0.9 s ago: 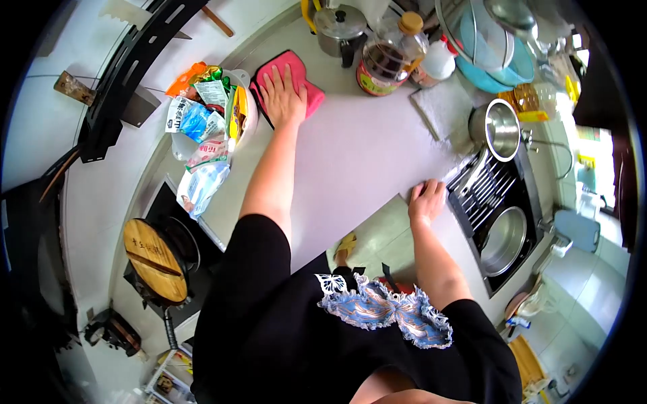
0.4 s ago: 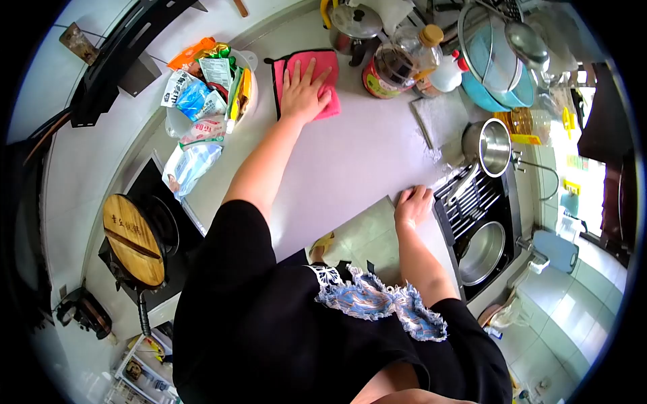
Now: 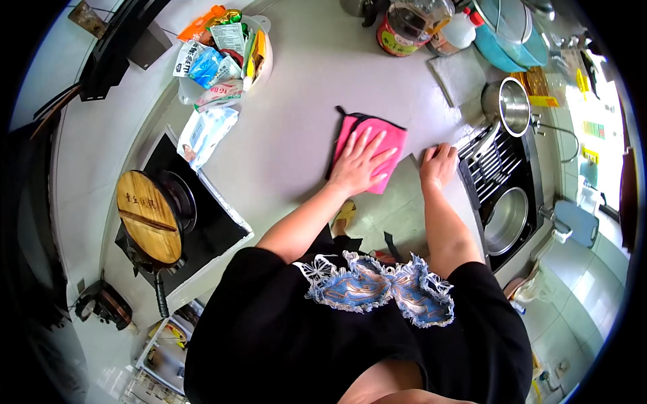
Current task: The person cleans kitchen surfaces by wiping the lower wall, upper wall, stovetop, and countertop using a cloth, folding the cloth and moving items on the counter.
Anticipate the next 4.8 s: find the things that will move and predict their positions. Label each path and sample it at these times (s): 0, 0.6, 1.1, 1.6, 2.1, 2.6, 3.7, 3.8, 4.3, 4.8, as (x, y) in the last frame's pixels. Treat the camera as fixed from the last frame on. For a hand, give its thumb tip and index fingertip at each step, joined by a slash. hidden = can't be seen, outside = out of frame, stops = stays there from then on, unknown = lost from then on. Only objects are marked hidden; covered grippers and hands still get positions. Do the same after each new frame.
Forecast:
pink cloth with black trim: (368, 150) (295, 184) (393, 116) (282, 216) (332, 173) (273, 234) (231, 340) (233, 347) (278, 320) (195, 293)
left hand: (386, 176)/(395, 149) (314, 196)/(312, 171) (418, 138)/(416, 105) (300, 237)/(302, 213) (354, 205)/(356, 176) (281, 246)/(291, 236) (213, 342)/(226, 337) (223, 349)/(237, 340) (231, 341)/(225, 334) (176, 326)/(172, 321)
right hand: (435, 147)/(440, 150) (451, 168)/(462, 163) (460, 189)/(473, 179) (461, 189)/(472, 178) (462, 189)/(473, 176) (456, 188)/(468, 177) (253, 345)/(257, 327) (263, 345)/(263, 326) (282, 318)/(275, 308) (188, 291)/(194, 288)

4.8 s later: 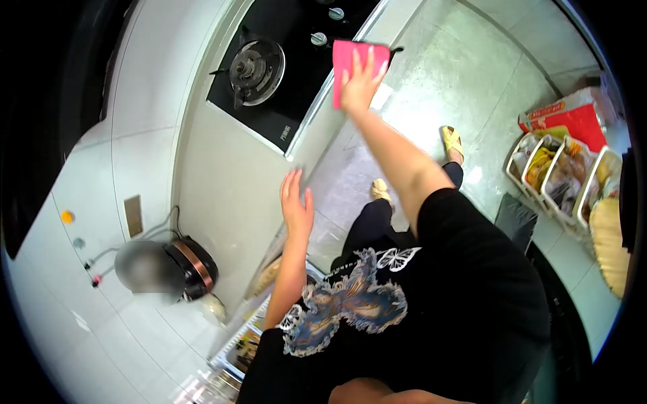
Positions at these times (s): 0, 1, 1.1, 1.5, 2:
pink cloth with black trim: (359, 71) (390, 17) (399, 5) outside (383, 29)
left hand: (308, 190)/(300, 172) (310, 159)/(311, 139) (309, 159)/(311, 140) (309, 159)/(311, 141) (310, 156)/(314, 135)
right hand: (346, 69)/(358, 51) (381, 15)/outside (391, 2)/outside outside (376, 29)/(390, 16)

